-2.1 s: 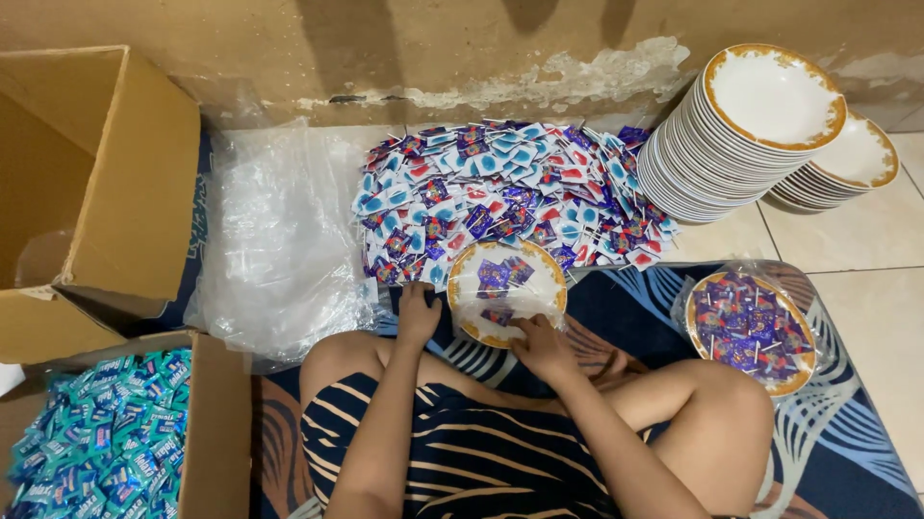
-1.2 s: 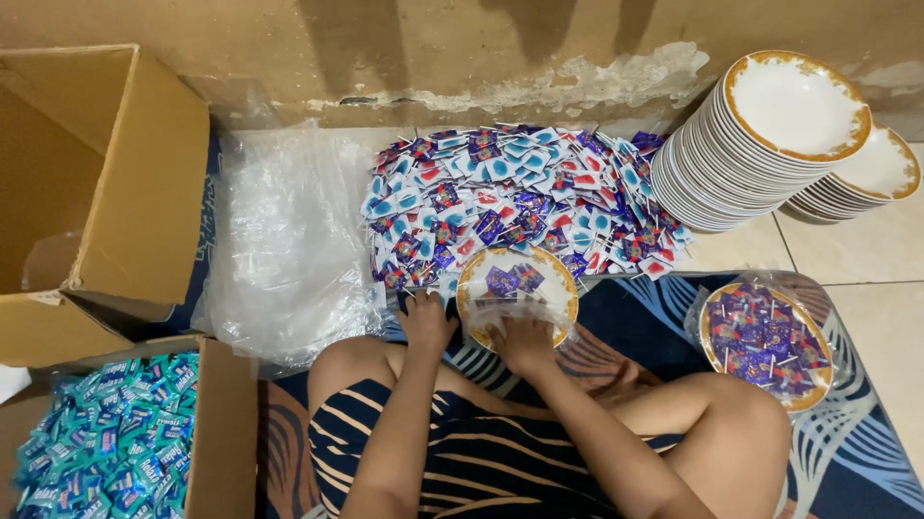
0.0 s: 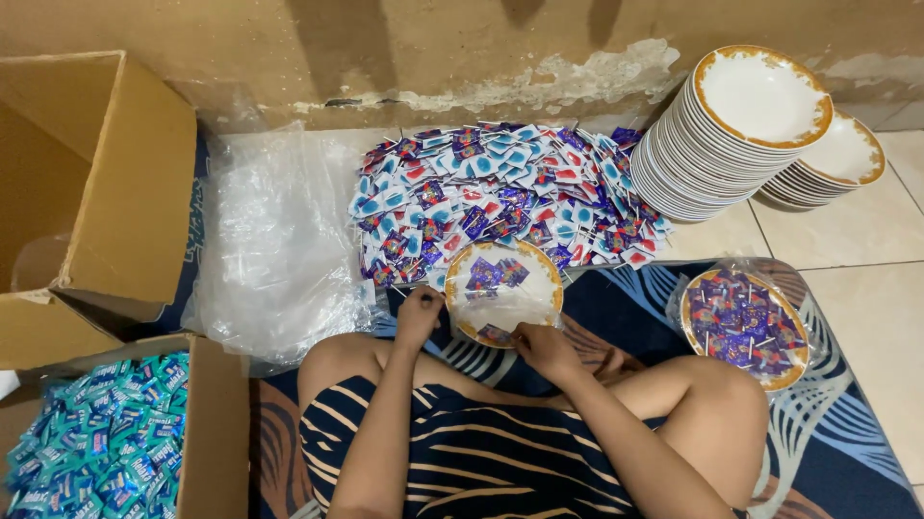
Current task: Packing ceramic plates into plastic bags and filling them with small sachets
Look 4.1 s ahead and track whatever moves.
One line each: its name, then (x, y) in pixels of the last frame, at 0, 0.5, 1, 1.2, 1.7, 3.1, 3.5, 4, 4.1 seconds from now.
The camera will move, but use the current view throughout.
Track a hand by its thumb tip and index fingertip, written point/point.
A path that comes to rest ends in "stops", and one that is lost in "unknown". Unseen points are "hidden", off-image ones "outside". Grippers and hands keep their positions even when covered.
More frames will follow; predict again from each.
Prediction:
purple lollipop sachet: (495, 334) (493, 307) (481, 289) (481, 289) (481, 289) hidden hidden hidden hidden
purple lollipop sachet: hidden hidden hidden (405, 258) (417, 279) (492, 332) (491, 322) (494, 307) (492, 308)
left hand: (445, 297)/(441, 298) (417, 276)/(402, 263) (416, 274)/(412, 256) (408, 268)/(406, 254) (434, 310)/(443, 276) (467, 310)/(470, 307) (433, 291)/(419, 268) (423, 281)/(426, 252) (422, 284)/(425, 257)
right hand: (514, 341)/(515, 338) (483, 340)/(486, 314) (485, 328)/(483, 315) (492, 344)/(487, 323) (507, 332)/(503, 325) (510, 336)/(508, 331) (493, 346)/(492, 330) (487, 337)/(488, 315) (486, 338)/(488, 323)

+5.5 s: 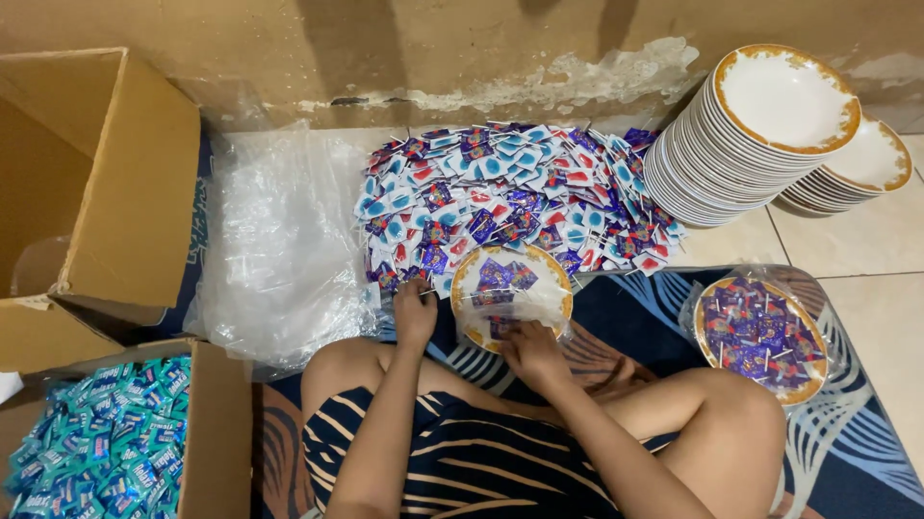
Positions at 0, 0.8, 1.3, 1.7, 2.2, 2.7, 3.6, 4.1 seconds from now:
purple lollipop sachet: (414, 278) (417, 285) (464, 310) (504, 322) hidden hidden hidden hidden
left hand: (430, 292)/(428, 286) (420, 287)/(421, 276) (456, 313)/(465, 304) (435, 307)/(434, 292) (419, 290)/(427, 281) (475, 320)/(481, 321) (421, 312)/(424, 297) (412, 292)/(409, 286)
right hand: (500, 350)/(506, 340) (507, 329)/(504, 324) (519, 330)/(515, 327) (498, 350)/(505, 332) (508, 333)/(513, 327) (504, 340)/(502, 335) (520, 337)/(508, 326) (504, 344)/(508, 331)

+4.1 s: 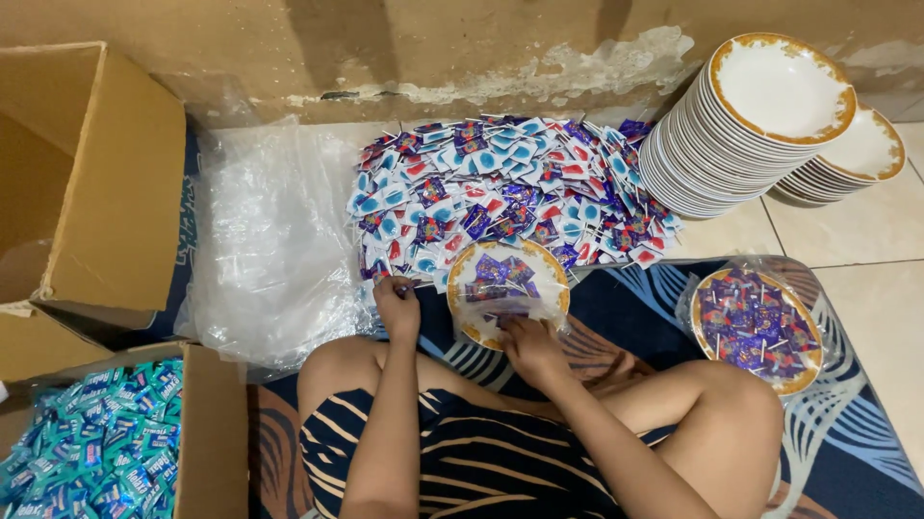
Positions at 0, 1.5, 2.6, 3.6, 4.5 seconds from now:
purple lollipop sachet: hidden (396, 285) (427, 294) (484, 337) (501, 315)
left hand: (408, 288)/(404, 282) (404, 286)/(403, 284) (445, 305)/(420, 264) (469, 323)/(471, 319) (414, 288)/(383, 262)

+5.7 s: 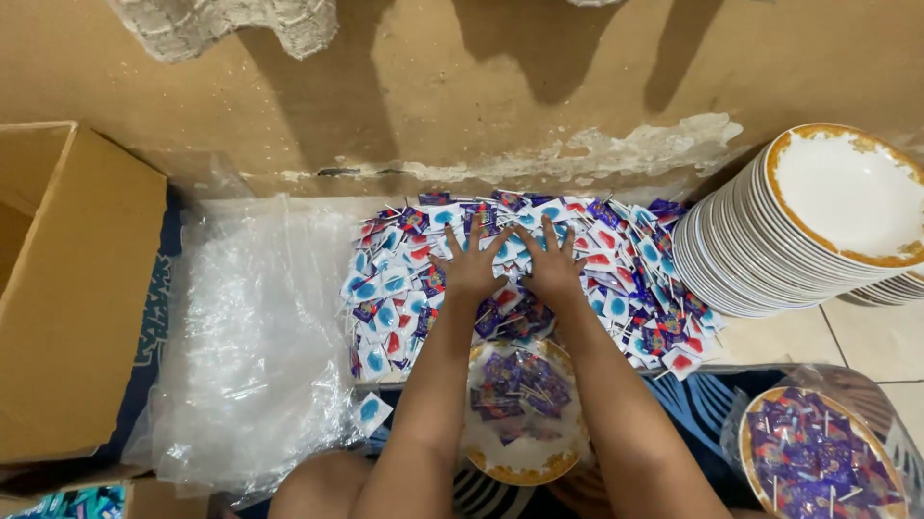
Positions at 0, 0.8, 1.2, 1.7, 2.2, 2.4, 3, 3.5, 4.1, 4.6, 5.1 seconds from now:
purple lollipop sachet: hidden hidden (642, 341) (680, 379) (549, 453) (546, 460) hidden hidden hidden hidden hidden
white and blue lollipop sachet: hidden hidden hidden (401, 398) (400, 401) (395, 398) (513, 461) (513, 445) hidden hidden hidden
white and blue lollipop sachet: hidden hidden hidden hidden (613, 434) (613, 434) (613, 434) (613, 434) (613, 434) (606, 413) (588, 452)
left hand: (504, 278)/(509, 229) (475, 372)/(460, 318) (421, 381)/(418, 353) (415, 403)/(399, 381) (416, 404)/(401, 387) (418, 408)/(383, 382) (495, 464)/(489, 405) (500, 467)/(510, 459) (520, 501)/(525, 449) (527, 489)/(531, 458) (476, 446)/(474, 440)
right hand: (527, 280)/(516, 228) (607, 341)/(596, 318) (633, 337)/(645, 348) (685, 386)/(682, 383) (567, 478)/(554, 439) (559, 485)/(558, 463) (529, 486)/(528, 440) (540, 495)/(532, 456) (540, 481)/(531, 447) (594, 438)/(597, 402) (595, 444)/(582, 420)

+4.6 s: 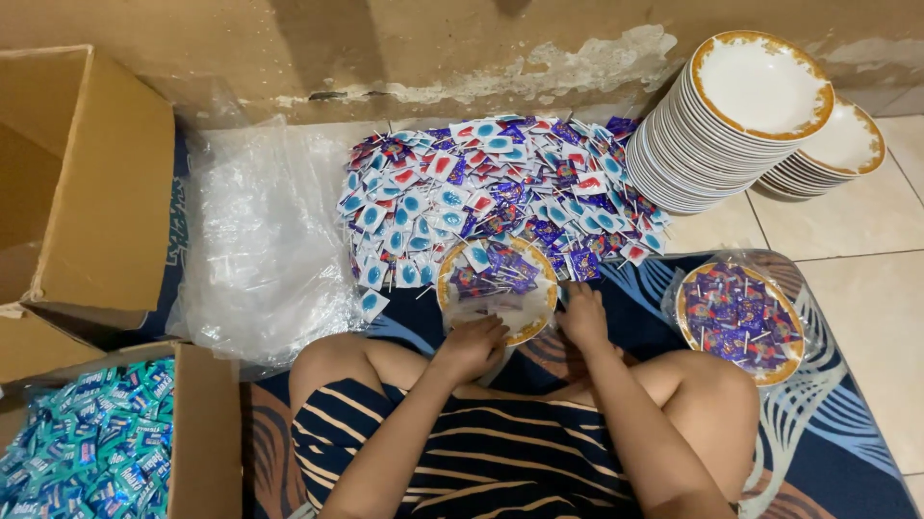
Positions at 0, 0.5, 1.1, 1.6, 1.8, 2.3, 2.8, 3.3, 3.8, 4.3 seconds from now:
white and blue lollipop sachet: (569, 293) (550, 307) (510, 317) (509, 328) hidden hidden hidden hidden hidden hidden
purple lollipop sachet: (585, 264) (585, 264) (585, 264) (585, 264) (585, 264) (579, 264) (588, 266) (508, 321) hidden hidden
left hand: (504, 348)/(507, 327) (460, 314)/(458, 311) (506, 356)/(515, 333) (497, 339)/(512, 313) (507, 356)/(514, 327) (511, 351)/(512, 313) (509, 343)/(507, 322) (498, 333)/(501, 318) (500, 348)/(490, 313) (499, 352)/(499, 318)
right hand: (560, 316)/(562, 287) (556, 303)/(546, 287) (518, 330)/(512, 324) (519, 320)/(511, 306) (518, 310)/(516, 306) (570, 299)/(560, 267) (589, 269)/(597, 257) (511, 330)/(514, 324) (557, 309)/(556, 272) (585, 278)/(593, 279)

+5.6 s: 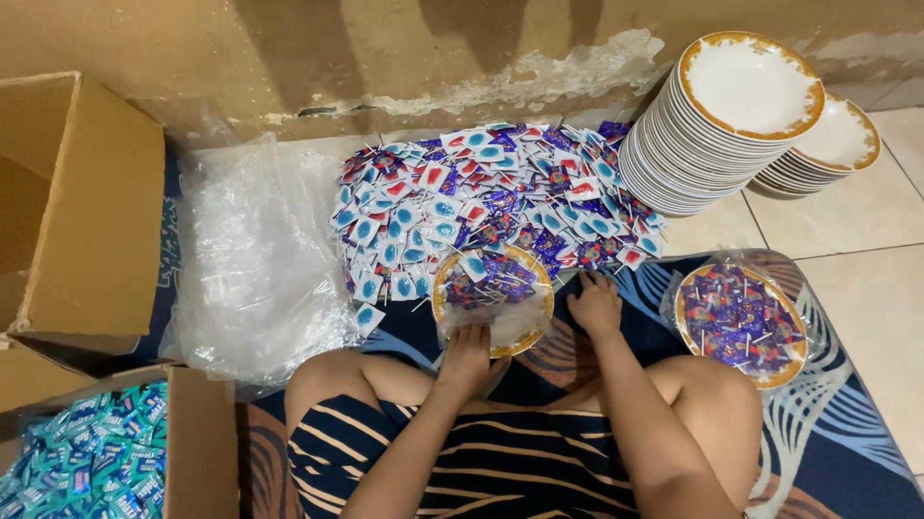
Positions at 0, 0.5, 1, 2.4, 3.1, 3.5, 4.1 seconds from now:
left hand: (509, 362)/(487, 325) (502, 360)/(489, 327) (489, 353)/(491, 314) (459, 288)/(476, 268) (472, 310)/(480, 291) (445, 303)/(447, 298) (414, 314)/(408, 287)
right hand: (569, 296)/(579, 273) (573, 297)/(588, 273) (575, 293)/(591, 265) (507, 346)/(507, 328) (512, 319)/(514, 301) (517, 329)/(515, 318) (502, 348)/(499, 334)

